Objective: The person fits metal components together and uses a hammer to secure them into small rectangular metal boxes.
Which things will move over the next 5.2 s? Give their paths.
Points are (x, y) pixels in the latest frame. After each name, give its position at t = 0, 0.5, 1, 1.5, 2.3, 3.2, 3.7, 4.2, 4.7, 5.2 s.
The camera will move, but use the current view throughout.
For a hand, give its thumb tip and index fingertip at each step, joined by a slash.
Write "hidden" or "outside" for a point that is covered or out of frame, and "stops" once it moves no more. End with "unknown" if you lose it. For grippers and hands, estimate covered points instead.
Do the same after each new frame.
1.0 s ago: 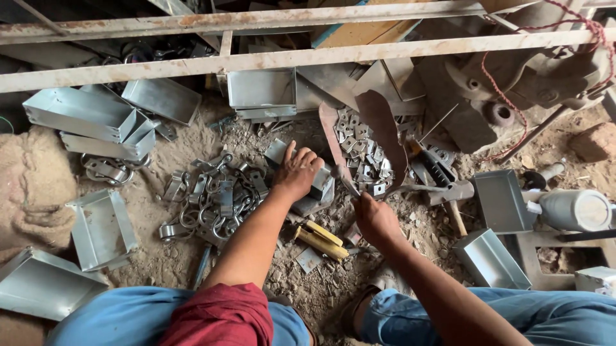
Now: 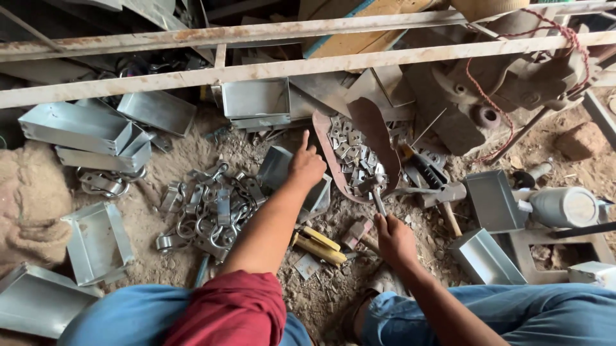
small rectangular metal box: (293, 180) (295, 178) (296, 184) (297, 183) (311, 166) (315, 184) (306, 163) (296, 189) stops
small metal-handled hammer: (378, 199) (370, 199) (352, 194) (345, 184) (369, 174) (296, 187) (342, 259) (326, 287) stops
reddish hammer with wooden handle: (366, 237) (366, 237) (366, 237) (366, 237) (366, 237) (366, 237) (366, 237) (366, 237) (343, 254) (352, 249)
left hand: (314, 168)/(312, 171) (300, 182)/(296, 188) (310, 169)/(305, 172) (307, 168)/(305, 174) (297, 143)/(296, 159) (303, 180)/(302, 181) (324, 164)/(305, 161) (290, 202)/(297, 209) (241, 195)/(241, 188) (254, 229)/(253, 227)
right hand: (378, 215)/(381, 231) (369, 211)/(374, 226) (354, 206)/(354, 214) (350, 198)/(352, 207) (372, 189)/(374, 206) (317, 193)/(332, 204) (350, 263)/(360, 267) (334, 285)/(333, 283) (339, 252)/(337, 251) (368, 245)/(377, 247)

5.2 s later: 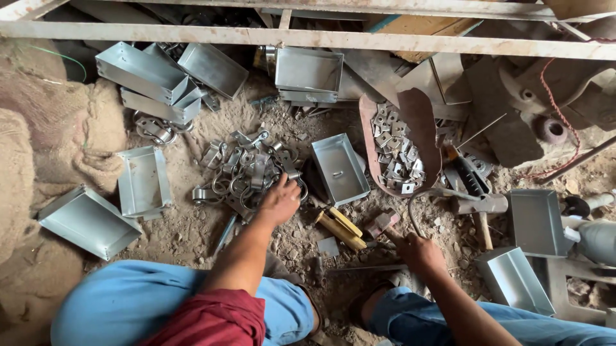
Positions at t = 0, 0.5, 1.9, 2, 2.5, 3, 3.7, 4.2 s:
reddish hammer with wooden handle: (394, 235) (404, 231) (404, 188) (400, 187) (386, 182) (372, 161) (345, 128) (349, 130)
metal latch piece with ring: (288, 167) (302, 153) (347, 156) (348, 156) (345, 160) stops
left hand: (287, 203)/(286, 201) (306, 139)/(297, 144) (350, 132)/(345, 135) (350, 131)/(345, 136) (350, 136)/(344, 136) (348, 135)/(339, 133) (348, 137)/(339, 137) (347, 144)/(341, 145)
right hand: (396, 242)/(405, 246) (401, 232)/(411, 250) (405, 213)/(405, 228) (404, 214)/(404, 227) (399, 216)/(399, 227) (397, 206)/(396, 212) (382, 174)/(379, 189) (371, 173)/(375, 194)

